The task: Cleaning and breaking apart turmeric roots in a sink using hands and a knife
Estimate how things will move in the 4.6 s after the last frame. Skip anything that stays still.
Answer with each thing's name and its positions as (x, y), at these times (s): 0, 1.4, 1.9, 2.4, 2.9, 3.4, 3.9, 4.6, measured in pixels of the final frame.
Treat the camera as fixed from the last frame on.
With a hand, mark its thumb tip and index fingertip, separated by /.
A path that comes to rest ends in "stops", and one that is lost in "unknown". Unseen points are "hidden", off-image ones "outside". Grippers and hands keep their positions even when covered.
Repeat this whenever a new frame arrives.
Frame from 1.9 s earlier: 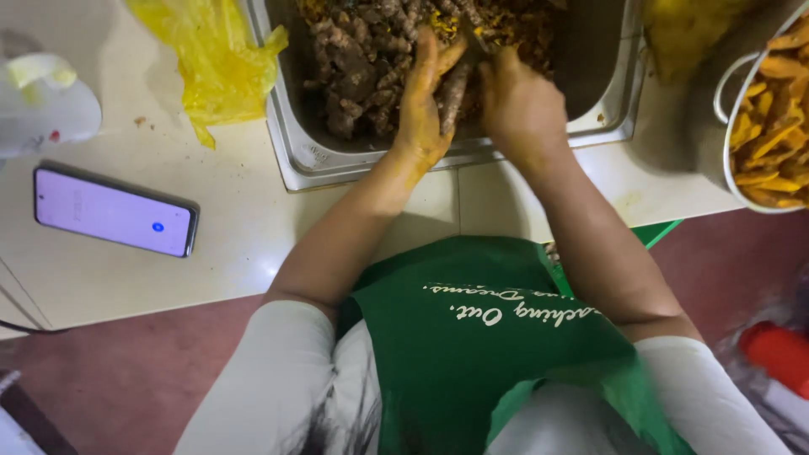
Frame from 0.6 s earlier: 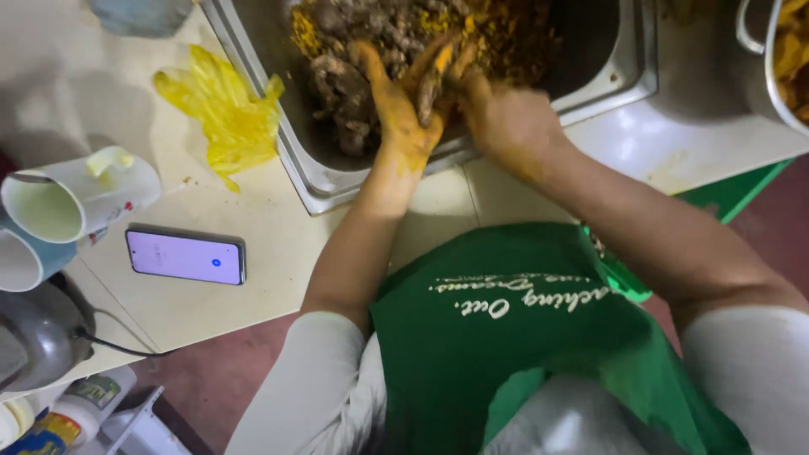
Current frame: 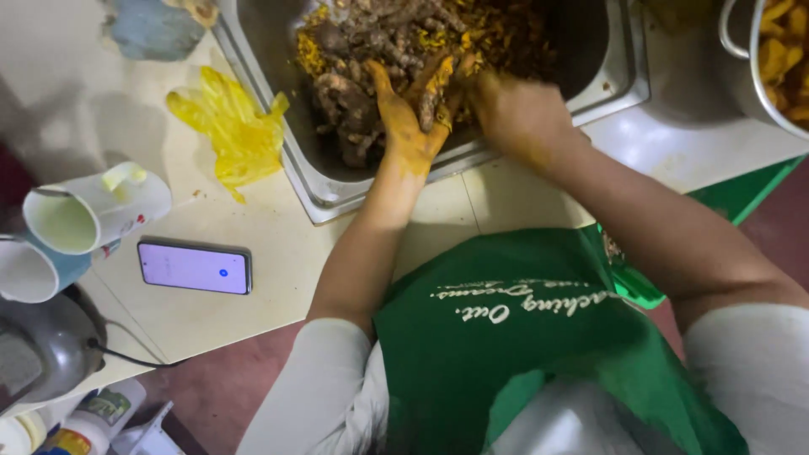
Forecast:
small knife: (460, 78) (455, 66) (452, 64) (484, 13) (471, 49) (466, 85) (468, 81) (480, 32)
turmeric root: (434, 91) (429, 51) (433, 35) (456, 43) (435, 64) (428, 80) (436, 75) (448, 80)
left hand: (368, 60)/(446, 53) (429, 33)/(443, 15) (431, 16)/(442, 4) (451, 29)/(456, 1) (431, 52)/(443, 35) (426, 72)/(439, 48) (427, 57)/(444, 42) (411, 55)/(454, 69)
right hand: (471, 99)/(489, 92) (478, 85)/(487, 85) (463, 73)/(476, 76) (488, 30)/(499, 27) (497, 64)/(505, 64) (479, 90)/(494, 88) (480, 94)/(497, 88) (491, 44)/(508, 36)

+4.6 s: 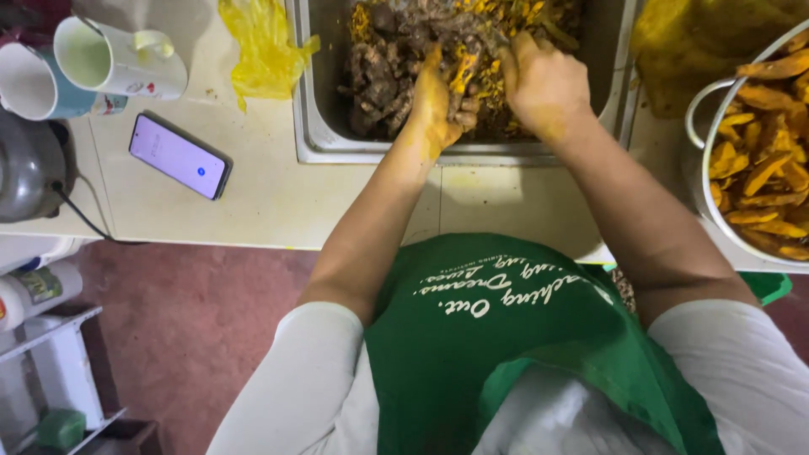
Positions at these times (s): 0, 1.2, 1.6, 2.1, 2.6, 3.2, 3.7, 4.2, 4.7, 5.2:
small knife: (498, 40) (474, 79) (500, 37) (465, 80) (452, 77) (488, 56) (487, 57) (450, 83) (449, 61) (487, 67)
turmeric root: (461, 77) (457, 88) (458, 95) (450, 101) (447, 102) (439, 94) (453, 99) (448, 102) (445, 101) (453, 98)
left hand: (437, 42)/(470, 70) (411, 56)/(464, 78) (442, 61)/(465, 87) (454, 113)/(460, 101) (451, 104)/(447, 101) (447, 80)/(448, 100) (459, 123)/(466, 92) (454, 115)/(457, 107) (449, 113)/(441, 92) (458, 117)/(450, 101)
right hand: (502, 52)/(521, 55) (473, 91)/(495, 93) (504, 51)/(521, 71) (483, 107)/(493, 109) (461, 95)/(477, 90) (490, 61)/(508, 74) (504, 80)/(514, 81) (459, 94)/(468, 102) (463, 76)/(483, 86) (494, 78)/(507, 88)

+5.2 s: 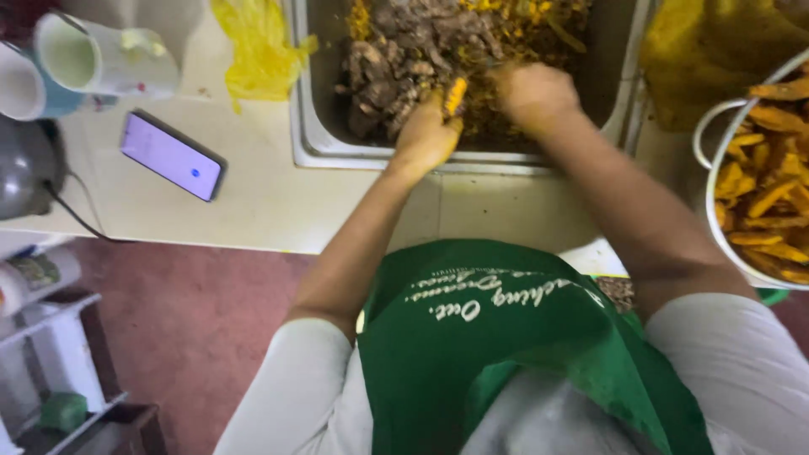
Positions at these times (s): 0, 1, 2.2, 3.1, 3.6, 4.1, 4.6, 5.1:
small knife: (488, 68) (479, 52) (473, 89) (466, 107) (478, 110) (485, 117) (508, 66) (480, 117)
turmeric root: (453, 100) (449, 105) (455, 100) (458, 133) (470, 138) (468, 116) (479, 141) (449, 133)
left hand: (457, 120)/(450, 103) (449, 133)/(464, 96) (464, 122)/(466, 94) (465, 157)/(468, 140) (470, 162)/(479, 137) (475, 133)/(486, 110) (486, 155)/(504, 126) (451, 105)/(464, 97)
right hand: (495, 80)/(508, 90) (488, 64)/(511, 77) (461, 103)/(471, 82) (469, 128)/(473, 121) (487, 129)/(492, 143) (486, 132)/(491, 71) (514, 79)/(510, 81) (483, 131)/(501, 72)

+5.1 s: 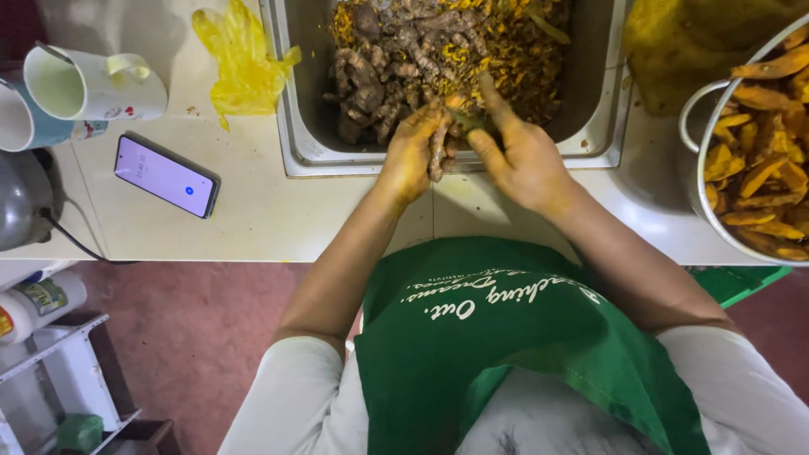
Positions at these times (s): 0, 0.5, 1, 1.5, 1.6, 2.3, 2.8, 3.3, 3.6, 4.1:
small knife: (469, 120) (497, 68) (475, 99) (460, 114) (467, 91) (456, 110) (456, 82) (463, 74) (449, 60) (450, 76)
turmeric root: (441, 136) (466, 138) (444, 132) (437, 94) (441, 96) (445, 81) (446, 73) (444, 56) (438, 46) (443, 52)
left hand: (441, 109)/(454, 100) (461, 118)/(475, 125) (449, 94)/(459, 98) (435, 72)/(451, 58) (443, 70)/(458, 57) (444, 70)/(458, 61) (445, 57)/(462, 44) (449, 47)/(459, 23) (442, 32)/(444, 6) (444, 42)/(460, 27)
right hand: (472, 134)/(487, 74) (489, 76)/(490, 72) (482, 119)/(489, 119) (478, 131)/(463, 124) (474, 97)/(488, 111) (458, 122)/(476, 120) (460, 95)/(480, 103) (469, 85)/(493, 98) (451, 70)/(473, 81) (455, 89)/(469, 93)

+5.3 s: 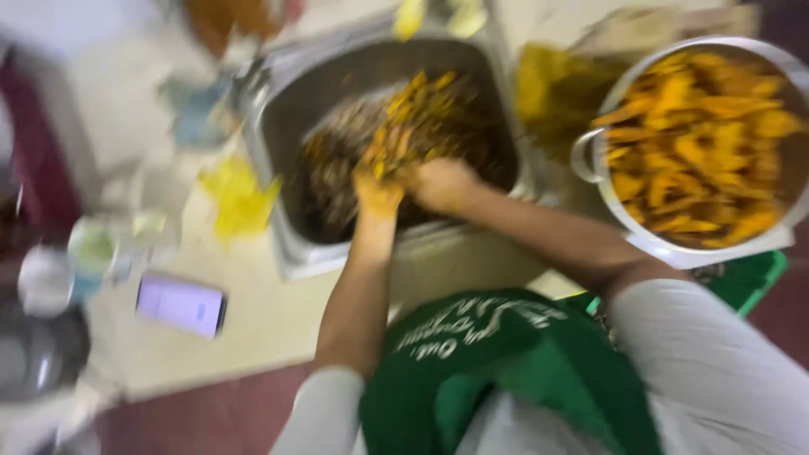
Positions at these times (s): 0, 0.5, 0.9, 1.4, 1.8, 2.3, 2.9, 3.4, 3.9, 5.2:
small knife: hidden (399, 154) (393, 180) (401, 146) (401, 155) (397, 180) (398, 185) (400, 167) (404, 179) (406, 161)
turmeric root: (386, 154) (384, 160) (378, 158) (398, 162) (387, 162) (385, 162) (390, 164) (389, 161) (394, 174) (391, 165)
left hand: (379, 147)/(387, 129) (382, 136)/(389, 127) (374, 139)/(385, 130) (391, 139)/(402, 137) (383, 126)/(394, 126) (383, 139)/(393, 135) (380, 149)/(386, 148) (376, 143)/(398, 142) (388, 156)/(401, 155) (380, 141)/(386, 147)
right hand: (409, 185)/(423, 189) (402, 160)/(414, 157) (395, 185)/(415, 186) (404, 154)/(425, 154) (406, 166)/(426, 168) (398, 190)/(419, 192) (407, 192)/(430, 194) (406, 170)/(428, 181) (413, 189)/(431, 188) (410, 170)/(436, 173)

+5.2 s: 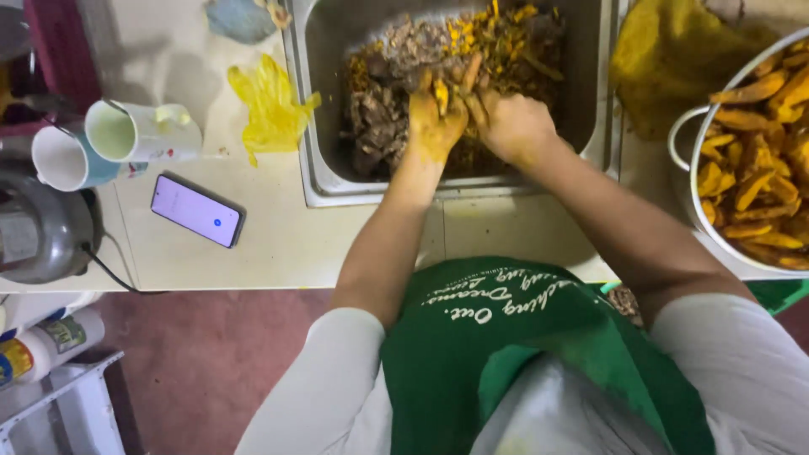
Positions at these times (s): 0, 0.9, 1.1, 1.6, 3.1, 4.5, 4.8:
small knife: (463, 92) (446, 103) (454, 92) (440, 118) (470, 116) (480, 100) (457, 86)
turmeric root: (440, 95) (434, 86) (440, 87) (434, 90) (448, 101) (436, 78) (450, 85)
left hand: (432, 64)/(439, 72) (427, 56)/(433, 55) (432, 54)/(443, 60) (418, 58)/(441, 54) (437, 65)/(475, 66) (426, 60)/(447, 52) (449, 57)/(466, 49)
right hand: (466, 104)/(491, 113) (449, 113)/(470, 123) (454, 102)/(473, 68) (449, 128)/(464, 125) (459, 134)/(489, 137) (476, 115)/(503, 114) (468, 90)/(498, 116)

